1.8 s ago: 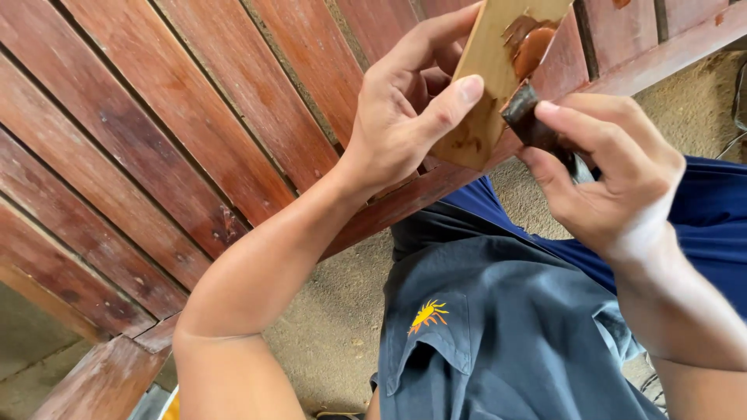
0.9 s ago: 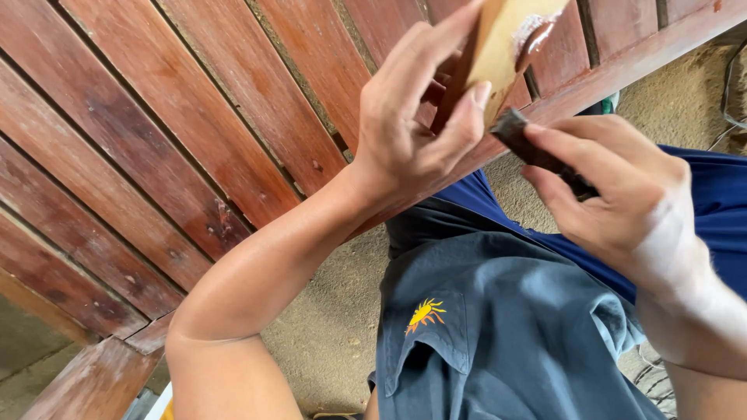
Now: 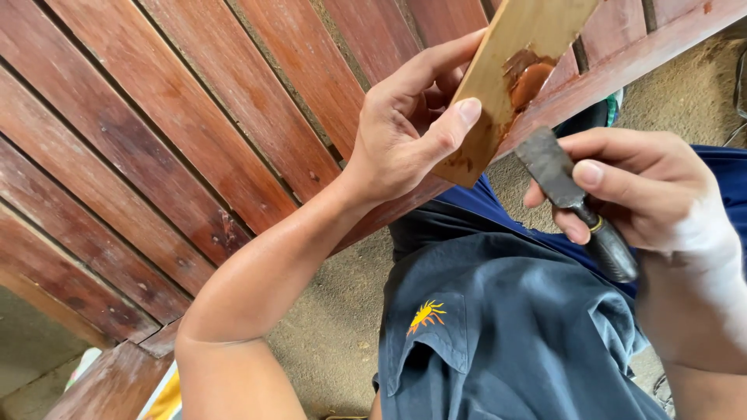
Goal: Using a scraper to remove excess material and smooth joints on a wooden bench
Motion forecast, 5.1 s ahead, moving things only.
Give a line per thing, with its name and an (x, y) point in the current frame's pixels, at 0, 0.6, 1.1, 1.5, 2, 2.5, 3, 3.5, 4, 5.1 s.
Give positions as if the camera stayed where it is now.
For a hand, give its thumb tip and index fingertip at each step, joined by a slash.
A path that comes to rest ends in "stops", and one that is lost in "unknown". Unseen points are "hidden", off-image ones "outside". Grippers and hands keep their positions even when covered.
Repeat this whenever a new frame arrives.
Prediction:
light wooden board with brown putty: (525, 52) (527, 36) (478, 27) (451, 43) (434, 44) (437, 45) (436, 46) (442, 56) (429, 69) (465, 21)
black-handled metal scraper: (579, 208) (575, 162) (572, 190) (555, 189) (516, 197) (514, 199) (525, 207) (527, 212) (525, 181) (545, 108)
left hand: (474, 105)/(486, 39) (479, 107)/(479, 39) (456, 77)/(445, 9) (437, 56)/(425, 30) (423, 54)/(403, 62) (423, 55)/(400, 70) (429, 55)/(398, 72) (427, 62)/(405, 76) (404, 53)/(396, 78) (452, 73)/(433, 3)
right hand: (578, 172)/(540, 163) (548, 158)/(565, 133) (562, 159)/(549, 130) (531, 187)/(539, 150) (492, 186)/(501, 147) (486, 187)/(496, 148) (497, 193)/(499, 151) (499, 195)/(495, 154) (519, 159)/(504, 133) (514, 108)/(528, 69)

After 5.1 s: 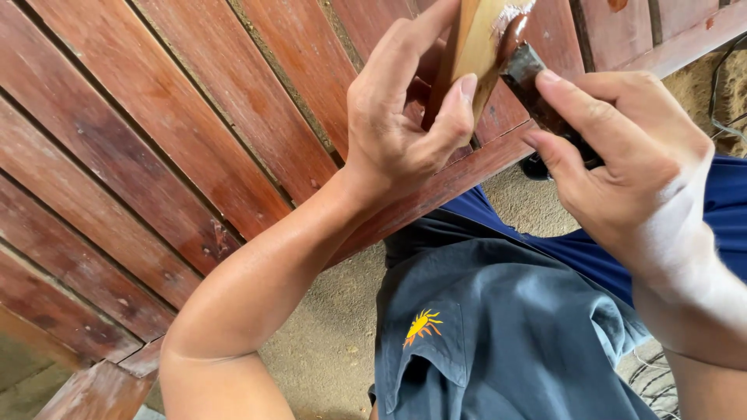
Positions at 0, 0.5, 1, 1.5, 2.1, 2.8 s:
light wooden board with brown putty: (488, 26) (474, 36) (471, 45) (471, 53) (469, 57) (470, 70)
black-handled metal scraper: (563, 119) (587, 183) (545, 196) (536, 203) (560, 205) (548, 186)
left hand: (470, 80)/(455, 4) (461, 70)/(450, 10) (457, 65)/(446, 35) (460, 69)/(428, 77) (453, 62)/(436, 58) (444, 70)/(433, 72)
right hand: (529, 118)/(546, 78) (587, 152)/(562, 116) (519, 189)/(527, 153) (514, 189)/(518, 151) (530, 182)/(530, 143) (538, 194)/(525, 152)

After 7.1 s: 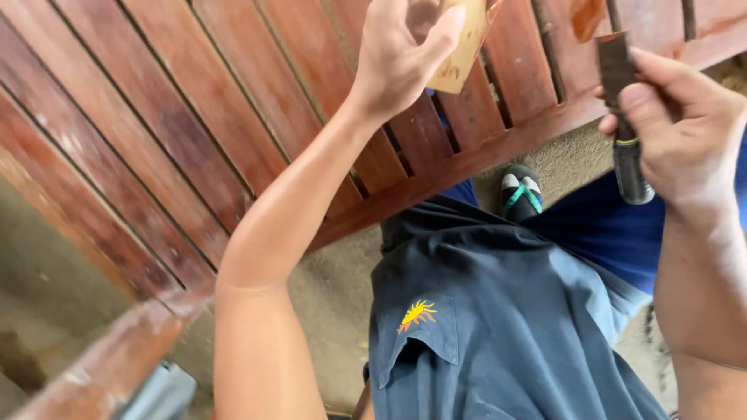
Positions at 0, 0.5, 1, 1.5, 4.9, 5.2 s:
light wooden board with brown putty: (469, 19) outside outside outside (448, 43) (464, 24)
black-handled metal scraper: (623, 123) (515, 80) (508, 94) (527, 99) (501, 210) (530, 123)
left hand: (456, 10)/outside (452, 22)/outside (446, 10)/outside (453, 23)/outside (444, 20)/(421, 52) (457, 31)/(449, 14)
right hand: (623, 80)/(626, 49) (498, 79)/(508, 35) (485, 91)/(498, 52) (516, 96)/(526, 69) (476, 201)/(480, 158) (509, 117)/(518, 83)

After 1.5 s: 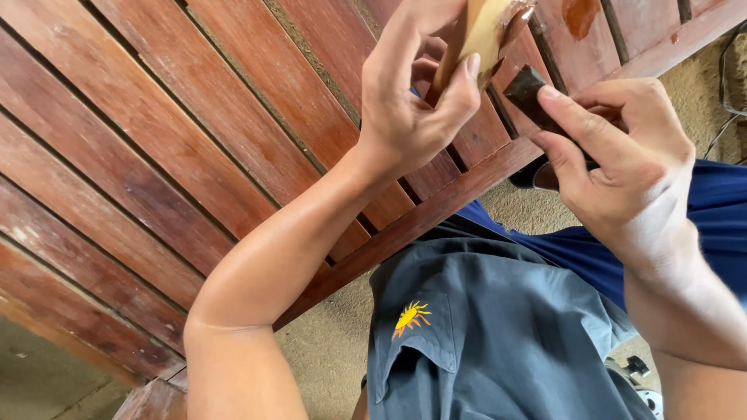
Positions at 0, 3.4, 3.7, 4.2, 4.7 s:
light wooden board with brown putty: (490, 23) (467, 79) (484, 56) (482, 56) (486, 68)
black-handled metal scraper: (553, 121) (537, 238) (563, 149) (569, 194) (565, 179)
left hand: (470, 56)/(464, 25) (457, 53)/(437, 91) (476, 64)/(466, 48) (468, 63)/(466, 46) (461, 50)/(454, 49)
right hand: (538, 118)/(550, 91) (506, 231)/(501, 183) (535, 142)/(545, 107) (545, 161)/(532, 124) (547, 186)/(559, 151)

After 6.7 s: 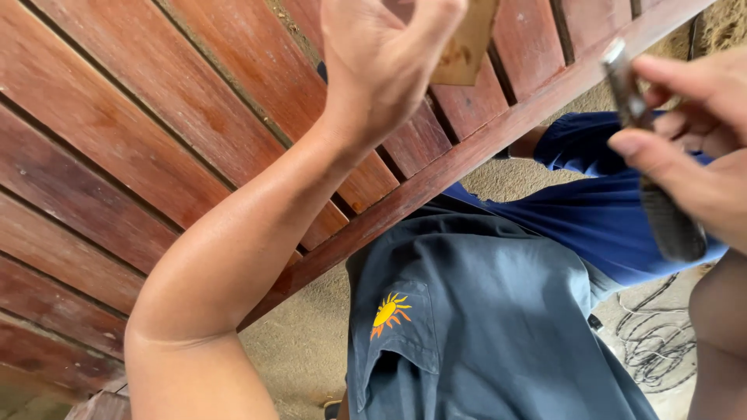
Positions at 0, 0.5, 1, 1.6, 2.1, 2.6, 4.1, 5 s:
light wooden board with brown putty: hidden hidden outside (395, 111) (402, 229) (336, 237) (372, 247) (391, 218)
black-handled metal scraper: (651, 152) (716, 75) (679, 43) outside outside (671, 238) (627, 222) (569, 213)
right hand: (614, 144)/(635, 63) (711, 62)/(646, 42) (685, 33)/outside outside/(694, 83) outside/(734, 84) (641, 262)/(601, 246) (587, 213)/(521, 199) (549, 232)/(504, 218)

